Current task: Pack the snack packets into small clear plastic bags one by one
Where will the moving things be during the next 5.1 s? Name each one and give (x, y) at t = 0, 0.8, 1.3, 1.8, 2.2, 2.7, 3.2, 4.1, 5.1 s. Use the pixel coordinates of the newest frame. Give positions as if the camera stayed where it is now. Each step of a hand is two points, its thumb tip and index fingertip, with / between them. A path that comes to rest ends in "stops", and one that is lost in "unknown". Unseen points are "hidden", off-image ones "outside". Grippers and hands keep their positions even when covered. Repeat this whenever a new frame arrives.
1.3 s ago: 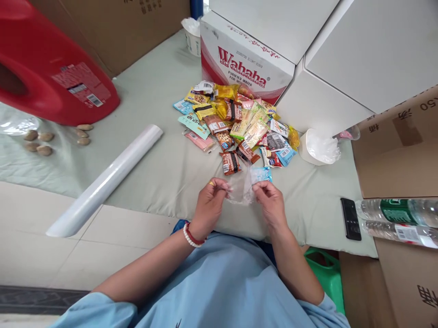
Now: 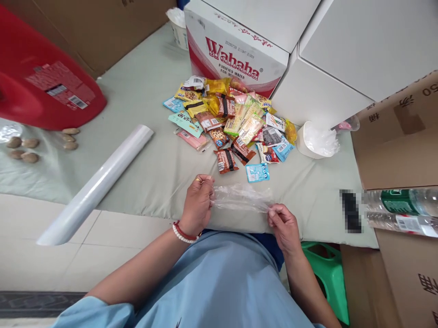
clear plastic bag: (241, 198) (244, 197) (237, 205) (231, 209) (230, 211) (237, 204) (238, 206) (237, 205) (227, 199)
brown snack packets with black stripe: (226, 160) (226, 160) (226, 160) (226, 160) (226, 160) (226, 160) (226, 160) (226, 160) (231, 153)
left hand: (214, 174)/(211, 181) (225, 184)/(222, 183) (234, 193)/(229, 196) (192, 178)/(199, 195) (203, 213)/(210, 211) (214, 214)/(222, 208) (209, 191)/(216, 181) (216, 196)/(222, 189) (215, 205)/(220, 188)
right hand: (271, 211)/(271, 212) (281, 212)/(280, 217) (253, 210)/(254, 196) (264, 194)/(265, 202) (260, 205)/(260, 191) (270, 170)/(270, 175) (267, 190)/(263, 184) (245, 226)/(236, 218) (225, 158)/(230, 151)

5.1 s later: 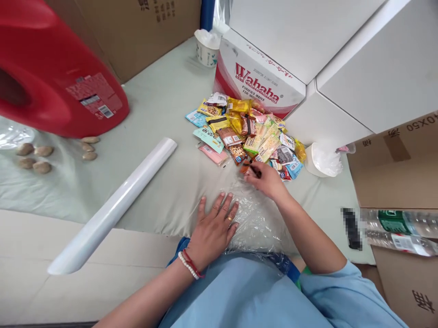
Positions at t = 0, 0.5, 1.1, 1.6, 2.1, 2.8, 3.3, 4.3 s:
clear plastic bag: (255, 219) (255, 219) (255, 219) (255, 219) (255, 219) (250, 211) (265, 209) (253, 202)
brown snack packets with black stripe: (251, 169) (255, 169) (281, 186) (254, 204) (251, 204) (254, 205) stops
left hand: (237, 222)/(240, 205) (237, 222)/(240, 205) (238, 210)/(238, 193) (235, 206)/(238, 190) (232, 201)/(233, 185) (205, 246)/(224, 241) (237, 203)/(231, 205) (253, 216)/(260, 206)
right hand: (246, 175)/(249, 167) (255, 177)/(259, 159) (279, 194)/(278, 174) (255, 214)/(250, 193) (255, 212)/(249, 194) (277, 260)/(264, 252) (290, 219)/(284, 221) (254, 179)/(253, 177)

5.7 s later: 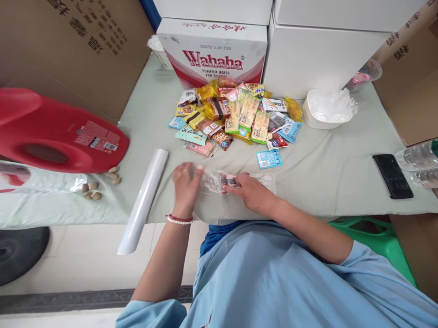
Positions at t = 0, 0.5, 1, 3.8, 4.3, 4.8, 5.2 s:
clear plastic bag: (229, 182) (234, 183) (243, 175) hidden hidden hidden hidden
brown snack packets with black stripe: (231, 182) (233, 183) (239, 175) hidden hidden hidden hidden
clear plastic bag: hidden hidden hidden hidden (353, 100) (369, 92) (247, 187)
left hand: (203, 168)/(199, 170) (230, 180)/(233, 181) (238, 184)/(243, 181) unknown
right hand: (237, 191)/(222, 189) (245, 192)/(231, 193) (254, 168)/(247, 163) (372, 55)/(365, 60) (352, 103)/(357, 96) (380, 93)/(382, 99) (252, 182)/(255, 187)

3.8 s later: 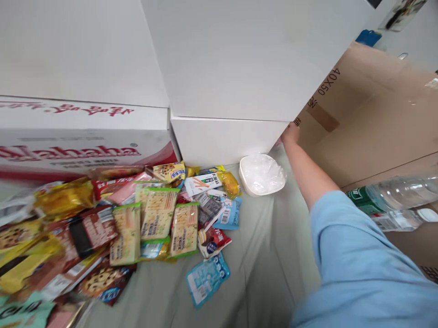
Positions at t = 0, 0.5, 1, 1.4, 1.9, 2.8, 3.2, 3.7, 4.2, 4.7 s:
clear plastic bag: hidden (283, 165) (297, 183) outside outside outside outside outside outside outside
right hand: (284, 125)/(280, 127) (284, 171)/(286, 163) (311, 199)/(311, 193) outside outside outside outside outside outside outside/(247, 320)

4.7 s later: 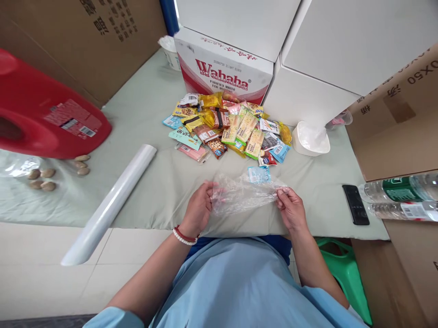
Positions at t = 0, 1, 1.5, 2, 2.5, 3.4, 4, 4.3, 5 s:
clear plastic bag: (244, 193) (232, 195) (236, 197) (230, 198) stops
green and yellow biscuit packet: (255, 143) (255, 143) (255, 143) (255, 143) (255, 143) (247, 127) (265, 132) (303, 174) (294, 185)
left hand: (212, 181)/(219, 186) (197, 192)/(184, 191) (212, 212)/(225, 211) (207, 187)/(209, 188) (215, 205)/(218, 185) (214, 203)/(216, 185) stops
right hand: (278, 190)/(278, 192) (273, 210)/(268, 211) (259, 205)/(247, 198) (269, 226)/(259, 222) (243, 146)/(259, 137) (246, 129)/(255, 129) (260, 133)/(266, 129) (302, 183)/(307, 180) (294, 194)/(301, 182)

